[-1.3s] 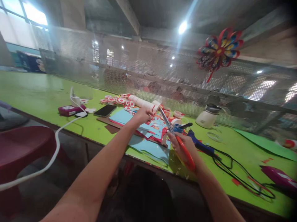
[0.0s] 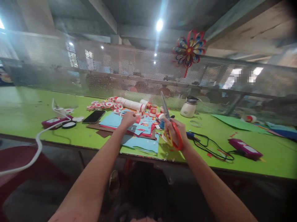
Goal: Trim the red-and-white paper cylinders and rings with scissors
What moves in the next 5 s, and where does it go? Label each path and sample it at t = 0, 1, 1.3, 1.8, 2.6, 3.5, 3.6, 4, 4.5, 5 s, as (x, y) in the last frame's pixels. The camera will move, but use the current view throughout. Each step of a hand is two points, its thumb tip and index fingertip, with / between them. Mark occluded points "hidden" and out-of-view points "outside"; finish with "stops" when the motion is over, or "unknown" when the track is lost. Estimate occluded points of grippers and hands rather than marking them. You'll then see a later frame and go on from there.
scissors with red and yellow handles: (171, 125) (183, 127) (179, 124) (178, 126) (178, 128) (176, 129) (176, 130) (176, 130) (183, 126) (185, 125)
left hand: (135, 118)/(136, 120) (141, 128)/(140, 128) (140, 121)/(141, 121) (141, 121)/(142, 119) (141, 121)/(140, 121) (126, 117)/(125, 119) (128, 118)/(127, 121) (128, 119)/(129, 120) (131, 115)/(128, 118) (131, 112)/(128, 117)
right hand: (164, 121)/(165, 127) (179, 125)/(181, 132) (175, 122)/(177, 129) (173, 124)/(175, 132) (173, 128)/(170, 129) (171, 129)/(168, 128) (170, 130)/(168, 129) (171, 129)/(169, 129) (178, 125)/(176, 124) (179, 124)/(182, 120)

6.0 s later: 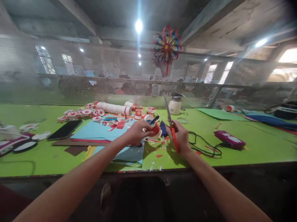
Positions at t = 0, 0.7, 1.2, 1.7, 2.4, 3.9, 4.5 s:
scissors with red and yellow handles: (172, 126) (157, 122) (156, 123) (163, 121) (157, 125) (147, 135) (147, 135)
red-and-white paper cup section: (155, 131) (140, 134) (142, 135) (147, 123) (126, 106) (128, 110) (128, 110)
left hand: (153, 132)/(151, 133) (138, 129)/(140, 127) (134, 115)/(137, 123) (144, 125)/(145, 125) (123, 110)/(120, 111) (124, 111)/(122, 114) (124, 110)/(122, 114)
right hand: (167, 127)/(167, 121) (150, 123)/(148, 119) (147, 128)/(147, 117) (153, 123)/(154, 114) (148, 123)/(150, 118) (139, 134)/(139, 135) (139, 133)/(139, 134)

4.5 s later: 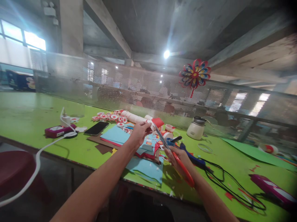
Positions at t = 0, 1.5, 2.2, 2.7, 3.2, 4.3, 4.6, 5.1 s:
right hand: (165, 149)/(161, 149) (164, 149)/(162, 153) (164, 149)/(162, 155) (162, 151)/(162, 156) (164, 150)/(164, 158) (168, 147)/(162, 153) stops

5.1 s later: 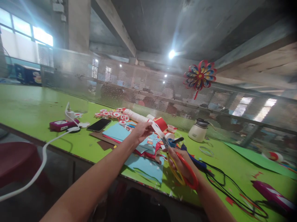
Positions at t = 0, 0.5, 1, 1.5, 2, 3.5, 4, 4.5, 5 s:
scissors with red and yellow handles: (172, 154) (173, 155) (172, 153) (172, 153) (173, 153) (171, 155) (183, 137) (189, 142) (190, 142)
red-and-white paper cup section: (160, 125) (160, 126) (161, 126) (161, 126) (161, 127) (153, 123) (162, 134) (171, 138) (172, 138)
left hand: (152, 124)/(152, 125) (153, 125)/(154, 126) (155, 125)/(154, 127) (157, 126)/(155, 128) (157, 127)/(156, 129) (150, 120)/(147, 120) (161, 132)/(160, 130) (165, 134)/(160, 142) (171, 140)/(172, 136)
right hand: (168, 148)/(164, 154) (169, 149)/(167, 158) (168, 150)/(168, 159) (169, 148)/(166, 156) (170, 147)/(165, 154) (168, 151)/(163, 157) (174, 136)/(171, 131) (180, 136)/(182, 131) (180, 136)/(182, 132)

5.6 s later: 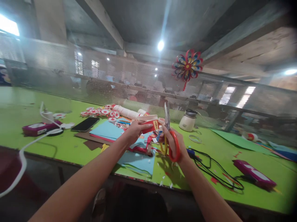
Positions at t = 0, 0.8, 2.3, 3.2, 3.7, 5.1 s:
scissors with red and yellow handles: (169, 133) (159, 141) hidden (160, 140) (159, 139) hidden
red-and-white paper cup section: (150, 125) (133, 113) (141, 118) (141, 119) (141, 120) (141, 136)
left hand: (153, 125)/(154, 123) (135, 113)/(135, 112) (144, 118)/(144, 116) (143, 119)/(144, 116) (144, 121)/(145, 118) (145, 136)/(143, 136)
right hand: (163, 128)/(161, 130) (151, 143)/(152, 141) unknown

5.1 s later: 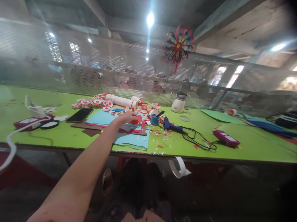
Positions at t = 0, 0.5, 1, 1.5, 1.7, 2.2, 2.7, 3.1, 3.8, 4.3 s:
scissors with red and yellow handles: hidden (183, 176) (199, 156) (169, 138) (167, 138) stops
red-and-white paper cup section: (135, 120) (138, 121) (140, 120) (141, 121) (139, 119) (124, 105) (129, 116) (129, 116) (128, 116) (125, 108)
left hand: (138, 120)/(137, 120) (139, 121)/(134, 122) (140, 122)/(142, 121) (139, 122)/(143, 118) (139, 119)/(141, 114) (124, 103)/(121, 100) (129, 117)/(132, 114) (126, 111)/(128, 111) (123, 112)/(125, 110) (129, 109)/(127, 107)

